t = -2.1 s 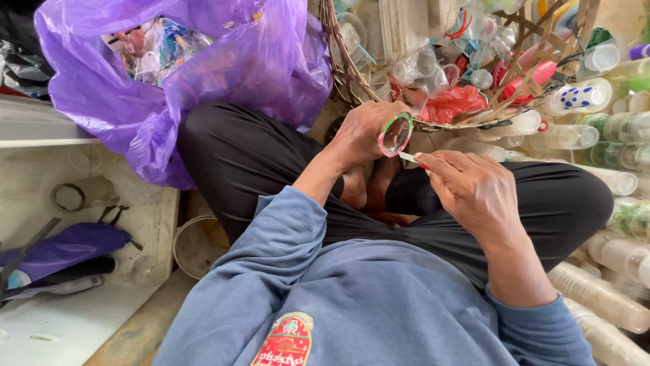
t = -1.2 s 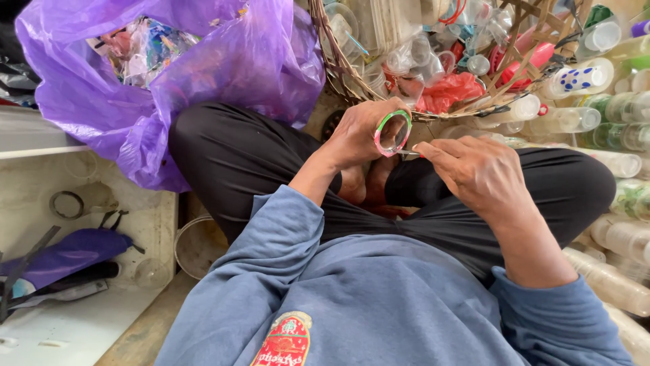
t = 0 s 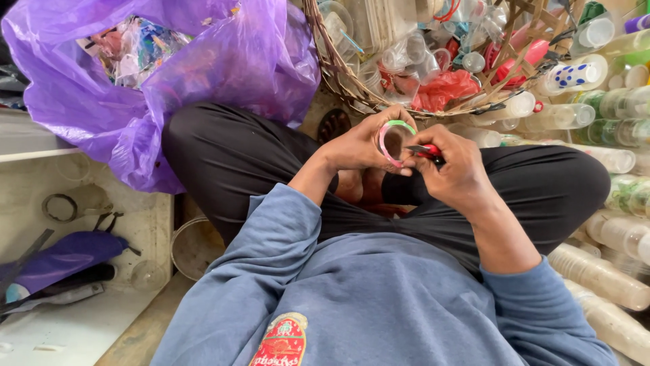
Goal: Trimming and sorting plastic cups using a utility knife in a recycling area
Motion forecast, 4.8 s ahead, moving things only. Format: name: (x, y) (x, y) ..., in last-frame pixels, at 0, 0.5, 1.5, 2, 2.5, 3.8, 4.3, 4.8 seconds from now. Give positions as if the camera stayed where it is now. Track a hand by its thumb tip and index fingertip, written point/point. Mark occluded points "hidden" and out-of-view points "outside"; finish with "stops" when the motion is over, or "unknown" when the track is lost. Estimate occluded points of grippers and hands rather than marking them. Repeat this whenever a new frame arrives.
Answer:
clear cup with pink and green rim: (394, 142) (391, 129) stops
left hand: (408, 178)/(412, 135) (407, 149)/(399, 117) (401, 140)/(402, 118) (398, 137)/(397, 119) (398, 126)/(400, 116) (402, 114)/(401, 115) stops
right hand: (404, 156)/(407, 148) (421, 163)/(420, 147) (434, 156)/(429, 147) (442, 149)/(438, 142) (438, 158)/(432, 150) (438, 155)/(420, 133) (431, 159)/(414, 139) (438, 154)/(420, 134)

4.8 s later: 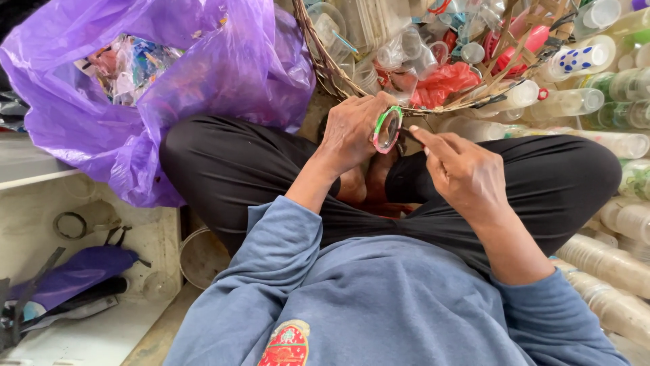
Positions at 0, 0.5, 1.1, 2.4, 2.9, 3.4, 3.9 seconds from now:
red utility knife: (422, 141) (462, 132) (476, 144) (471, 165) (432, 156) (423, 172) (415, 182)
clear cup with pink and green rim: (386, 129) (386, 130) (238, 73) (357, 156) (397, 162) (367, 164) (368, 159)
left hand: (396, 116)/(395, 113) (403, 143)/(399, 113) (287, 90)/(226, 51) (319, 140)/(345, 143) (367, 177)/(400, 124) (389, 154)/(380, 148) (384, 159)/(378, 152)
right hand: (434, 149)/(415, 130) (455, 130)/(456, 108) (460, 147)/(480, 120) (433, 168)/(444, 130) (411, 157)/(435, 126) (426, 178)/(421, 161) (430, 181)/(417, 174)

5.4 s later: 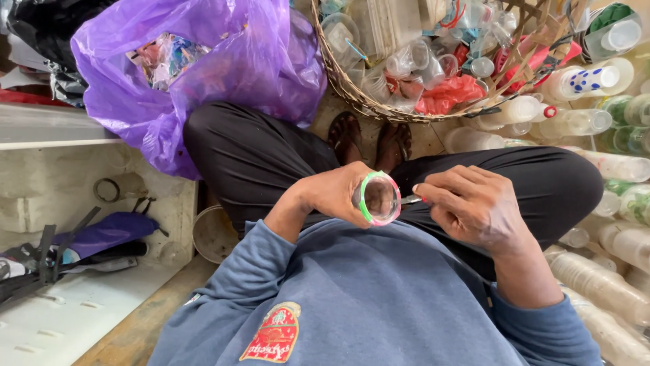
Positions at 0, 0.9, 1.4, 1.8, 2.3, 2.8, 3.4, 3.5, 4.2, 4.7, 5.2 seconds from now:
red utility knife: (418, 198) (445, 178) (416, 189) (431, 186) (402, 188) (410, 197) (406, 206) (407, 199) (431, 179) (444, 170) (514, 195)
clear cup with pink and green rim: (377, 197) (387, 171) (379, 162) (383, 155) (383, 162) (385, 158) (384, 156) (384, 154) (384, 163) (386, 169) (457, 191)
left hand: (378, 229)/(388, 214) (386, 186)/(397, 153) (389, 149)/(386, 147) (400, 159)/(393, 129) (393, 145)/(390, 137) (390, 140)/(394, 134) (382, 142)/(388, 128) (381, 140)/(385, 125) (388, 177)/(393, 144) (389, 174)/(393, 153) (378, 82)/(385, 52)
right hand: (437, 185)/(419, 192) (450, 192)/(446, 166) (433, 201)/(417, 186) (439, 193)/(429, 176) (425, 197)/(399, 182) (405, 208)/(398, 178) (398, 216)/(390, 189) (401, 208)/(394, 183) (399, 195)/(416, 161) (406, 175)/(439, 137) (487, 184)/(511, 172)

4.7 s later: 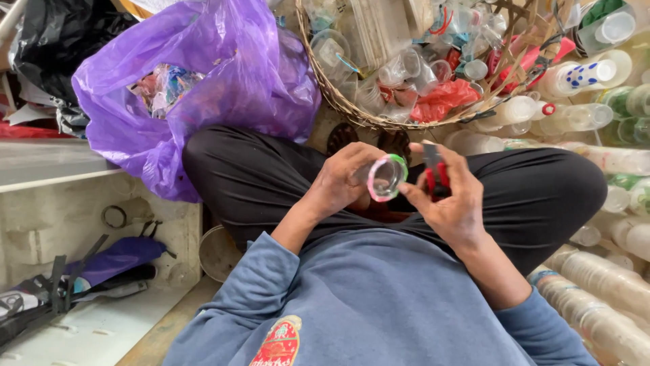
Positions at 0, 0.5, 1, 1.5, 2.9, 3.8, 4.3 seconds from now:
red utility knife: (436, 175) (508, 195) (548, 215) (610, 223) (615, 222) (596, 246) (569, 223)
clear cup with pink and green rim: (381, 177) (452, 194) (502, 209) (535, 199) (556, 192) (537, 206) (512, 187)
clear cup with blue and yellow rim: (338, 65) (338, 65) (353, 57) (484, 129) (516, 175) (523, 196) (502, 180)
left hand: (384, 181)/(386, 161) (371, 92)/(374, 63) (357, 69)/(348, 57) (477, 149)/(493, 103) (506, 207)/(538, 167) (495, 214)/(504, 172) (480, 205)/(500, 171)
right hand: (399, 181)/(428, 143) (481, 186)/(503, 172) (523, 207)/(550, 196) (584, 206)/(619, 199) (559, 229)/(631, 187) (548, 258)/(626, 209) (519, 229)/(580, 183)

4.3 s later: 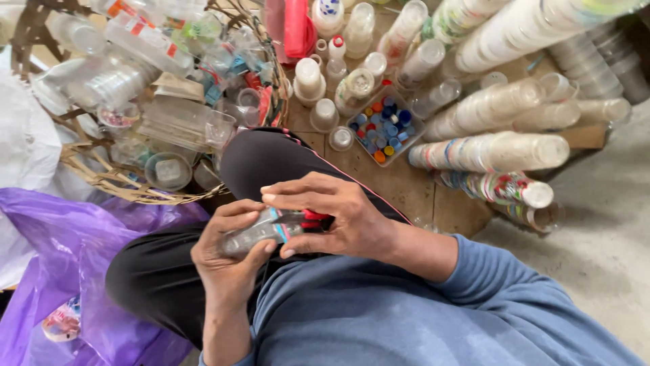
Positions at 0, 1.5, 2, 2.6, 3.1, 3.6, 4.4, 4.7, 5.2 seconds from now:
red utility knife: (308, 217) (299, 192) (310, 187) (326, 185) (359, 168) outside (530, 82) (526, 87) (526, 87)
clear cup with pink and green rim: (259, 233) (241, 211) (241, 196) (285, 187) (314, 179) outside (504, 85) (499, 89) (500, 91)
clear cup with blue and yellow rim: (247, 238) (222, 216) (219, 197) (274, 191) (302, 181) outside (499, 90) (494, 93) (495, 95)
left hand: (279, 245)/(255, 221) (251, 225)/(170, 178) (228, 233)/(187, 162) (291, 204)/(268, 174) (310, 216)/(260, 168) (224, 238)/(148, 181) (198, 234)/(159, 191) (203, 231)/(168, 189) (208, 223)/(176, 189)
right hand: (285, 257)/(270, 201) (285, 249)/(260, 166) (281, 230)/(278, 162) (296, 210)/(291, 162) (318, 206)/(324, 152) outside (506, 82)/(537, 71) (500, 85)/(531, 76) (500, 82)/(530, 75)

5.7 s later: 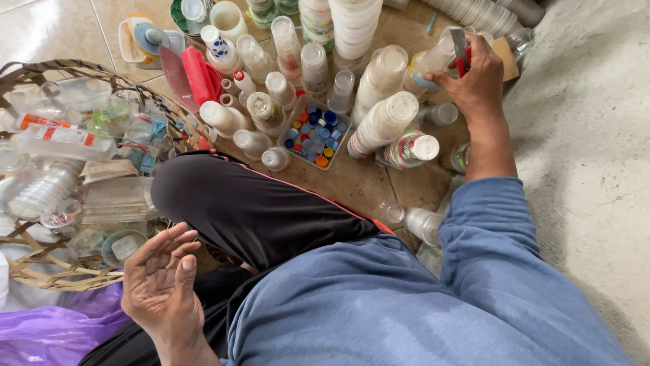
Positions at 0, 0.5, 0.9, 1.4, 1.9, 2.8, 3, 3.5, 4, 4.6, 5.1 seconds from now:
red utility knife: (462, 55) (463, 48) (464, 48) (486, 45) (486, 121) (247, 207) (252, 193) (233, 209) (250, 264) (245, 232) (247, 238)
clear cup with pink and green rim: (437, 61) (438, 51) (437, 51) (453, 53) hidden hidden hidden hidden hidden hidden hidden
clear cup with blue and yellow rim: (429, 67) (430, 59) (428, 59) (442, 59) hidden hidden hidden hidden hidden hidden hidden
clear cup with white rim: (158, 202) (158, 202) (158, 202) (158, 202) (158, 202) (158, 202) (155, 205) outside outside outside outside
left hand: (191, 258)/(159, 237) (196, 257)/(167, 238) (195, 258)/(163, 239) (167, 272)/(136, 258) (180, 265)/(162, 264) (241, 184)/(218, 171) (243, 190)/(218, 168) (207, 258)/(174, 228) (270, 274)/(231, 249) (279, 274)/(251, 251) (293, 272)/(266, 253)
right hand: (416, 76)/(456, 40) (433, 59)/(459, 28) (434, 58)/(457, 42) (440, 62)/(482, 14) (434, 58)/(433, 42) (251, 222)/(231, 206) (256, 207)/(239, 191) (235, 235)/(216, 207) (262, 278)/(233, 262) (258, 254)/(233, 226) (262, 254)/(230, 234)

